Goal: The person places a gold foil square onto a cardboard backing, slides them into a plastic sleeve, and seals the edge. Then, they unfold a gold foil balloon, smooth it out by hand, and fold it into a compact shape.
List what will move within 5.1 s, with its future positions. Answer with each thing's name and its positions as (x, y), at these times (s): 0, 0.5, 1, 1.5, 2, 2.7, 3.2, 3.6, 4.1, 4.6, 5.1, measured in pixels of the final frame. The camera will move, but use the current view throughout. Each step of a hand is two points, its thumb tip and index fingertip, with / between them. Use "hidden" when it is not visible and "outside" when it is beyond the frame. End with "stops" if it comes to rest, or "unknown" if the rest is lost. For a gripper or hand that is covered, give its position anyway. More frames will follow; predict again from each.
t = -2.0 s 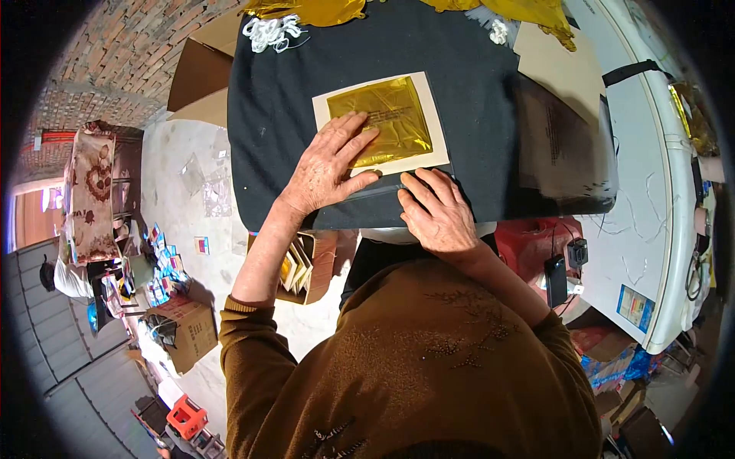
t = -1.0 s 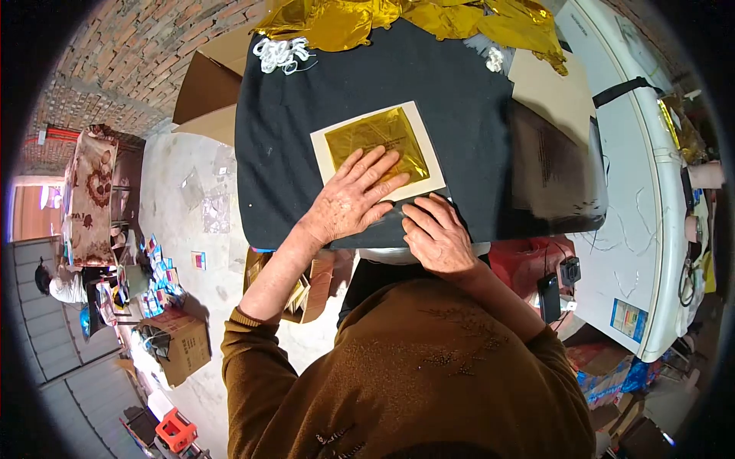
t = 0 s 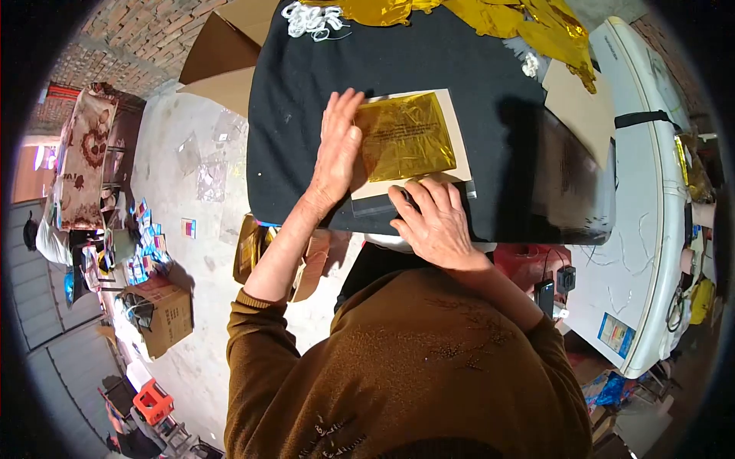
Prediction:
gold foil square on cardboard backing in clear sleeve: (402, 139) (400, 140) (402, 139) (404, 140) (405, 136) (407, 133) (409, 131) (410, 128) stops
right hand: (397, 224)/(393, 191) (377, 218)/(376, 180) (386, 220)/(384, 189) (382, 221)/(377, 188) (380, 226)/(380, 191) (402, 218)/(412, 179) (386, 227)/(395, 178) (373, 223)/(382, 174) (372, 222)/(382, 176) (402, 244)/(400, 203) (528, 65)/(530, 66)

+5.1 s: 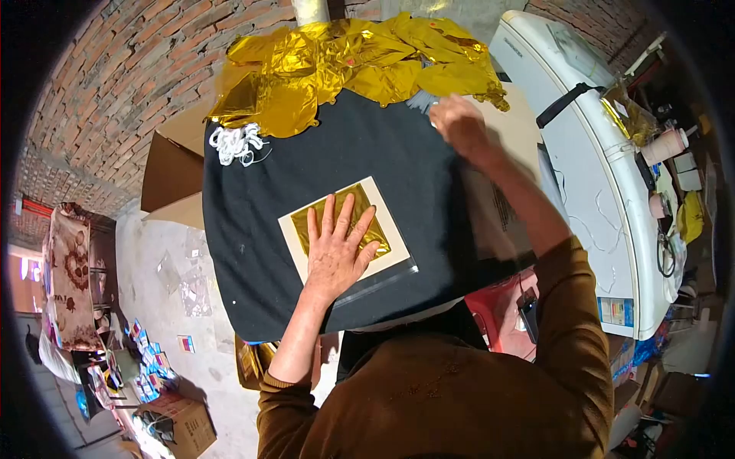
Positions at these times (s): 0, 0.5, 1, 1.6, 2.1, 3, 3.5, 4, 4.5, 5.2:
gold foil square on cardboard backing in clear sleeve: (341, 229) (339, 229) (343, 237) (351, 242) (354, 242) (351, 242) (350, 241) (352, 244) stops
small clear plastic straw: hidden hidden (410, 199) (415, 266) (409, 253) (399, 243) (395, 234) hidden hidden hidden
left hand: (378, 241)/(372, 209) (382, 247)/(371, 208) (390, 265)/(377, 221) (393, 253)/(379, 223) (400, 258)/(383, 226) (383, 250)/(385, 224) (384, 251)/(387, 225) (390, 255)/(390, 227) (313, 199)/(312, 194) (321, 202)/(317, 203)
right hand: (434, 120)/(436, 119) (410, 109)/(406, 106) (434, 208)/(433, 202) (427, 281)/(427, 279) (417, 276)/(416, 270) (410, 267)/(411, 260) (410, 262)/(407, 254) (385, 316)/(378, 291) (384, 315)/(379, 288) (372, 314)/(367, 275)

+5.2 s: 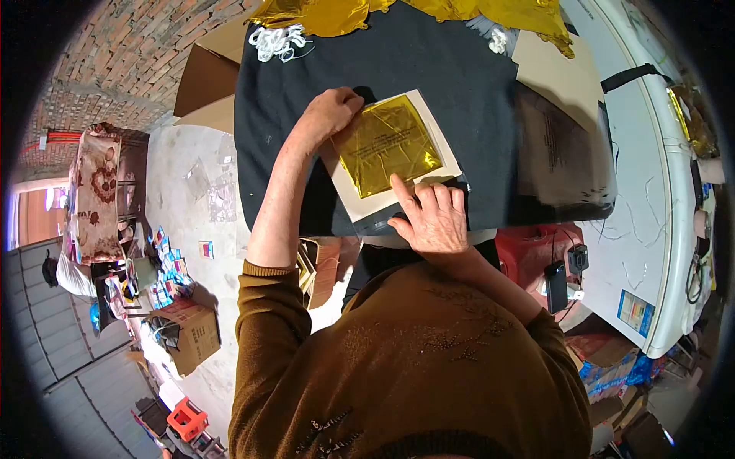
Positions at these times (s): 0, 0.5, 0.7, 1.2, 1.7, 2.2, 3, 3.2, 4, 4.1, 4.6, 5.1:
gold foil square on cardboard backing in clear sleeve: (388, 149) (385, 149) (383, 150) (384, 153) (384, 151) (384, 152) hidden hidden (386, 155) (386, 155) (386, 157) (391, 183)
thin clear adhesive backing strip: hidden hidden hidden hidden hidden hidden (410, 211) (410, 211) (410, 212) (410, 212) (372, 298) hidden
left hand: (358, 99)/(355, 102) (361, 106)/(360, 113) (364, 109)/(362, 114) (364, 117)/(359, 117) (409, 149)/(413, 115) (426, 171)/(430, 134) unknown
right hand: (394, 224)/(396, 178) (395, 221)/(395, 181) (397, 220)/(395, 184) (397, 222)/(396, 186) (399, 220)/(396, 188) (418, 211)/(429, 172) (473, 213)/(465, 188) (477, 214)/(470, 195) (469, 197)/(471, 192) (466, 200)/(469, 193) (446, 360)/(439, 344) (475, 256)/(467, 228)

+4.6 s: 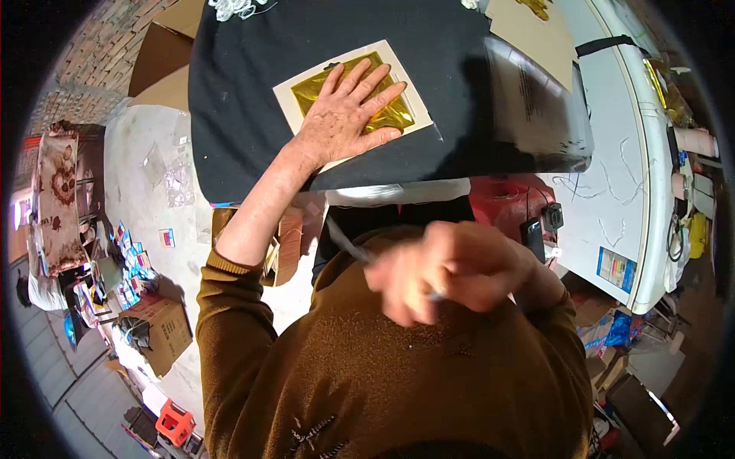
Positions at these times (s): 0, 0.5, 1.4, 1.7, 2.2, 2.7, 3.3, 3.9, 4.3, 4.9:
gold foil square on cardboard backing in clear sleeve: (353, 102) (358, 130) (363, 125) (364, 124) (363, 123) (357, 122) (362, 108) (357, 111) (339, 132) (330, 138)
left hand: (398, 135)/(404, 85) (401, 176)/(419, 121) (400, 166)/(420, 126) (397, 156)/(417, 119) (356, 170)/(349, 145) (311, 174)/(298, 174) (314, 152)/(297, 161) (310, 162)/(297, 174) (310, 191)/(304, 207) (313, 199)/(312, 194)
right hand: (454, 309)/(443, 290) (455, 204)/(447, 172) (426, 163)/(434, 166) (425, 159)/(438, 163) (426, 161)/(436, 163) (427, 160)/(435, 161) (425, 162)/(432, 160) (435, 157)/(435, 149) (390, 194)/(380, 182) (400, 194)/(387, 171)

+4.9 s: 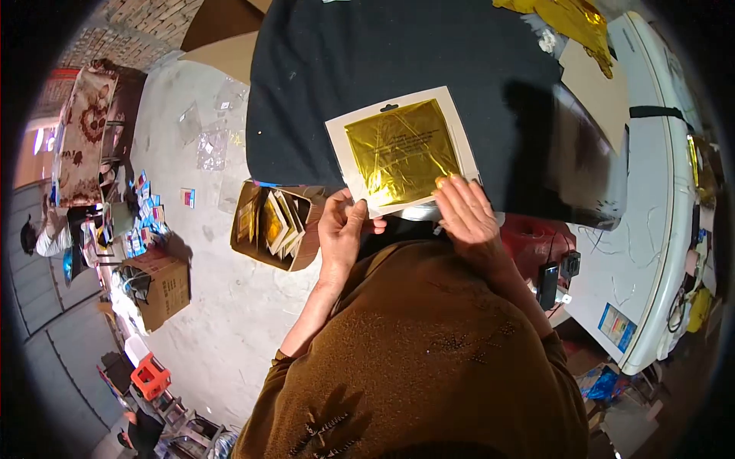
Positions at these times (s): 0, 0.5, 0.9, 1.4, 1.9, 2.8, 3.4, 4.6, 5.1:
gold foil square on cardboard backing in clear sleeve: (402, 151) (267, 238) (264, 229) (247, 216) stops
left hand: (360, 201)/(358, 195) (274, 260)/(276, 263) (259, 250)/(269, 243) (230, 209)/(234, 205) (208, 71)/(205, 62) outside outside (505, 7)/outside unknown
right hand: (445, 216)/(439, 192) (479, 210)/(468, 182) (478, 204)/(466, 180) (633, 192)/(596, 185) (647, 191)/(653, 180) (506, 3)/(505, 1) outside unknown

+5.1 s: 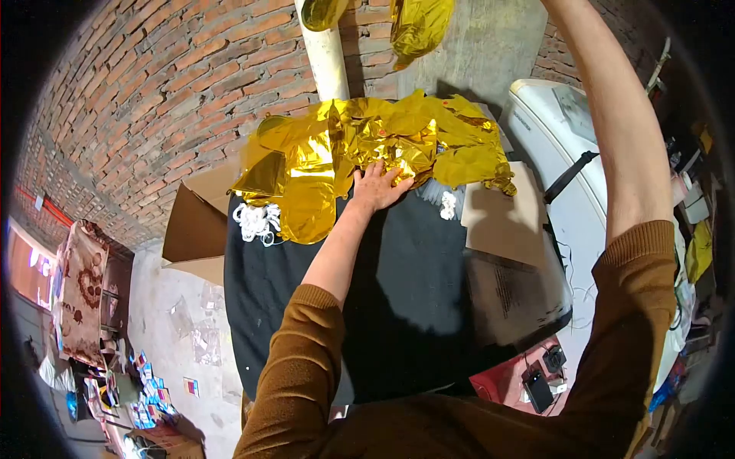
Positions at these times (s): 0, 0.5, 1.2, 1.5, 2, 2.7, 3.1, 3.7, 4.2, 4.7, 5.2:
gold foil letter A balloon: hidden hidden (382, 316) (383, 319) (349, 326) (352, 307) (343, 309) (341, 312) (341, 322) (346, 322) (356, 305)

